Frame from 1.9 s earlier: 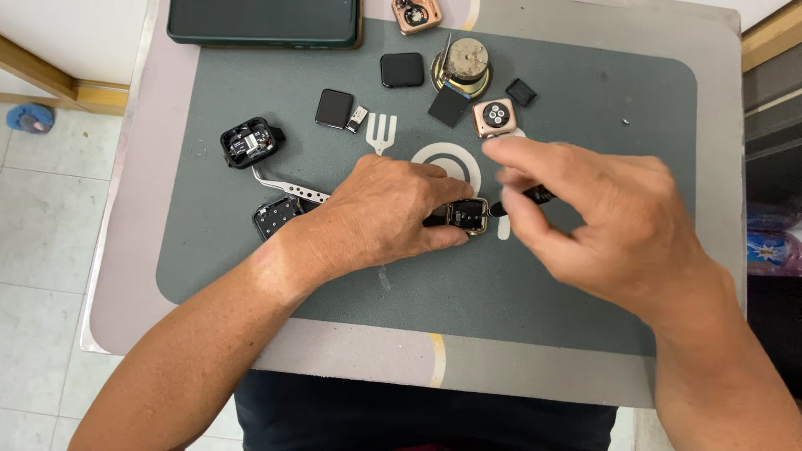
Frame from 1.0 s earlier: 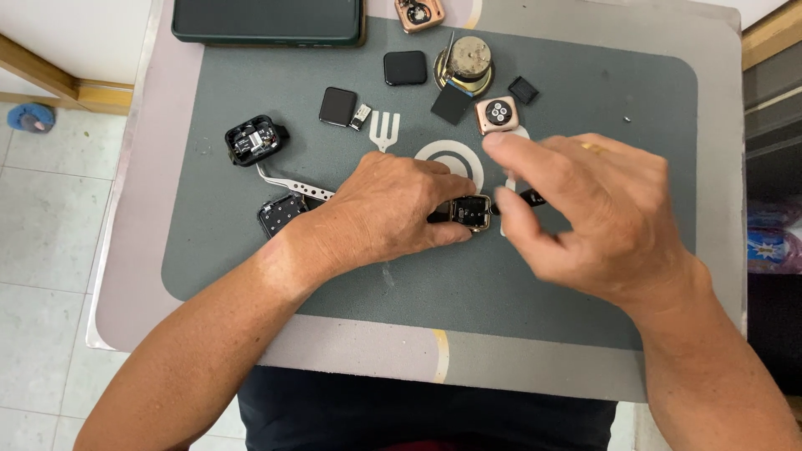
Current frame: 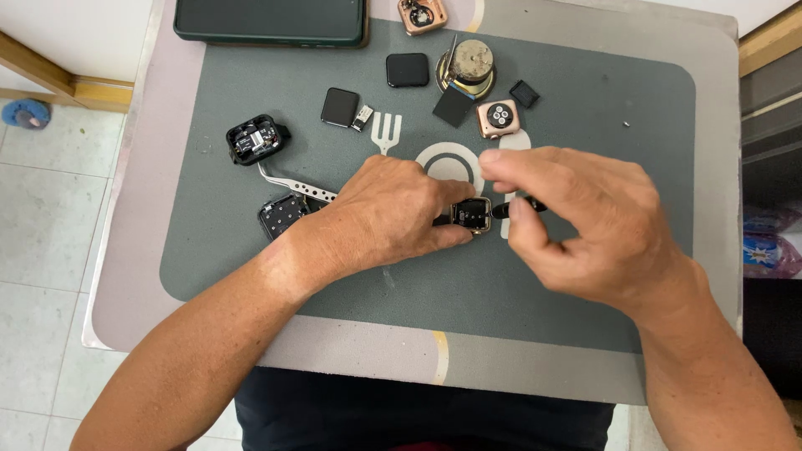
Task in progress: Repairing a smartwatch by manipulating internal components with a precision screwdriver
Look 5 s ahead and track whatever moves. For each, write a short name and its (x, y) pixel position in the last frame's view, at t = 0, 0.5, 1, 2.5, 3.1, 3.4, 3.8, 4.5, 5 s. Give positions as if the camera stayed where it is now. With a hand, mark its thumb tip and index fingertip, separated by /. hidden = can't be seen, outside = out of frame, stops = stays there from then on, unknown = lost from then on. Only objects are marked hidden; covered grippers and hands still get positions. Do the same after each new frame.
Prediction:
right hand: (526, 185)/(494, 164) (523, 160)/(509, 154) (533, 193)/(495, 166) (515, 169)/(502, 162) (513, 172)/(503, 161) (538, 196)/(505, 155) (528, 185)/(501, 165) (537, 193)/(505, 155) (539, 196)/(510, 148)

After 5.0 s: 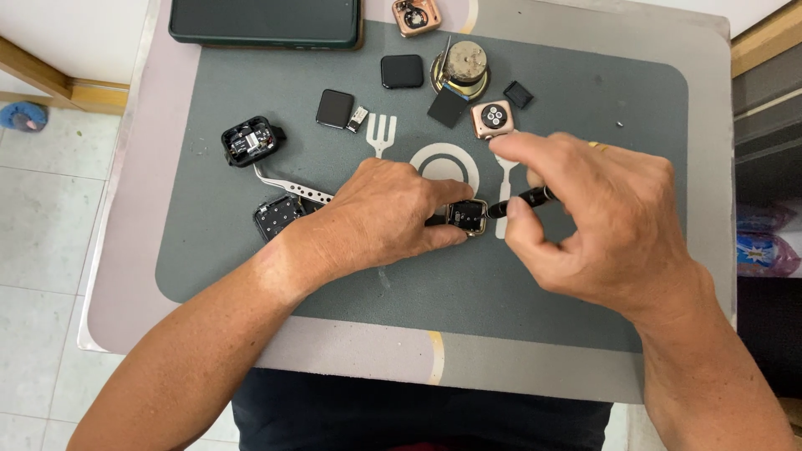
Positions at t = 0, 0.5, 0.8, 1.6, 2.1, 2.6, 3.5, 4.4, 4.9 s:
right hand: (533, 196)/(503, 149) (523, 164)/(518, 185) (511, 173)/(503, 163) (509, 169)/(530, 196) (515, 188)/(493, 154) (510, 174)/(503, 144) (506, 179)/(501, 148) (518, 186)/(502, 150) (520, 179)/(499, 145)

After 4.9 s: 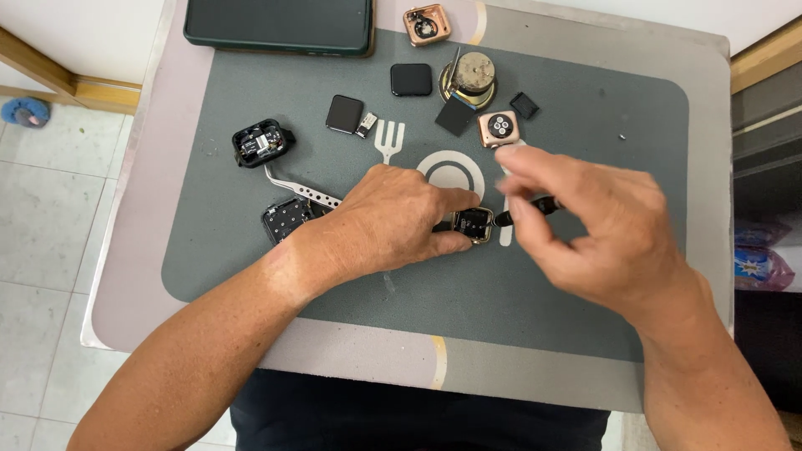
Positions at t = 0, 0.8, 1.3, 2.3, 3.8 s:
right hand: (526, 187)/(508, 154) (527, 205)/(494, 180) (518, 182)/(510, 174) (501, 198)/(501, 181) (526, 189)/(506, 168)

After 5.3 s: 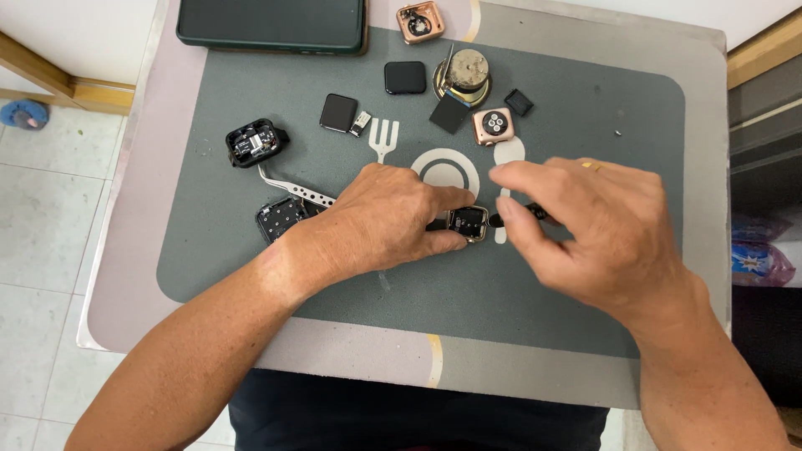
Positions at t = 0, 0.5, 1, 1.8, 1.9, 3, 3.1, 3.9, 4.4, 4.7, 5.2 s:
right hand: (513, 186)/(503, 178) (523, 204)/(500, 166) (507, 193)/(490, 177) (516, 194)/(501, 166) (529, 188)/(498, 167) (513, 193)/(498, 169) (511, 182)/(507, 166) (514, 203)/(492, 174) (495, 195)/(501, 159) (482, 228)/(533, 119) (517, 182)/(503, 153)

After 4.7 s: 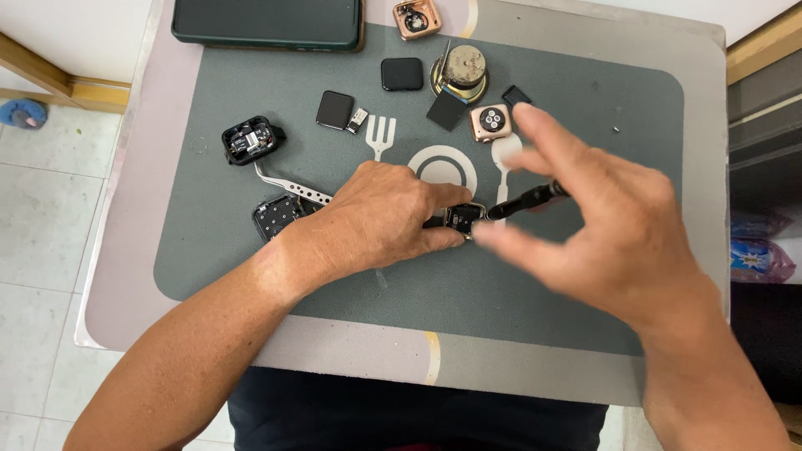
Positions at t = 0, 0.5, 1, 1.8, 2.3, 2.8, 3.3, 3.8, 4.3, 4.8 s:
black precision screwdriver: (531, 198) (533, 202) (528, 210) (531, 204) (527, 214) (537, 202) (528, 210) (536, 206) (528, 212) (535, 210)
right hand: (479, 224)/(529, 114) (514, 178)/(499, 149) (505, 199)/(493, 168) (520, 187)/(496, 153) (508, 191)/(487, 176) (514, 173)/(505, 161) (518, 190)/(487, 172) (511, 174)/(504, 166) (517, 202)/(487, 173) (509, 179)/(502, 171)

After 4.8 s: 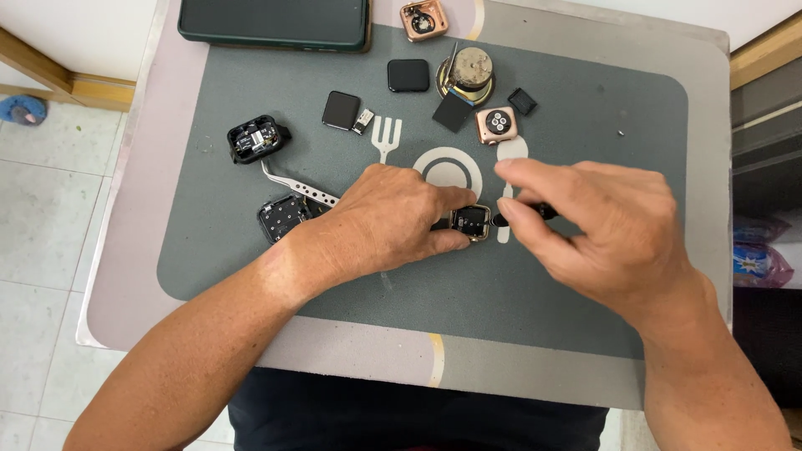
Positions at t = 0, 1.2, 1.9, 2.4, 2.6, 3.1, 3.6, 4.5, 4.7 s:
right hand: (515, 180)/(509, 172) (516, 190)/(493, 175) (521, 201)/(512, 151) (512, 194)/(504, 168) (524, 211)/(495, 174) (495, 256)/(513, 138) (520, 207)/(529, 185) (513, 185)/(542, 208) (526, 208)/(496, 189)

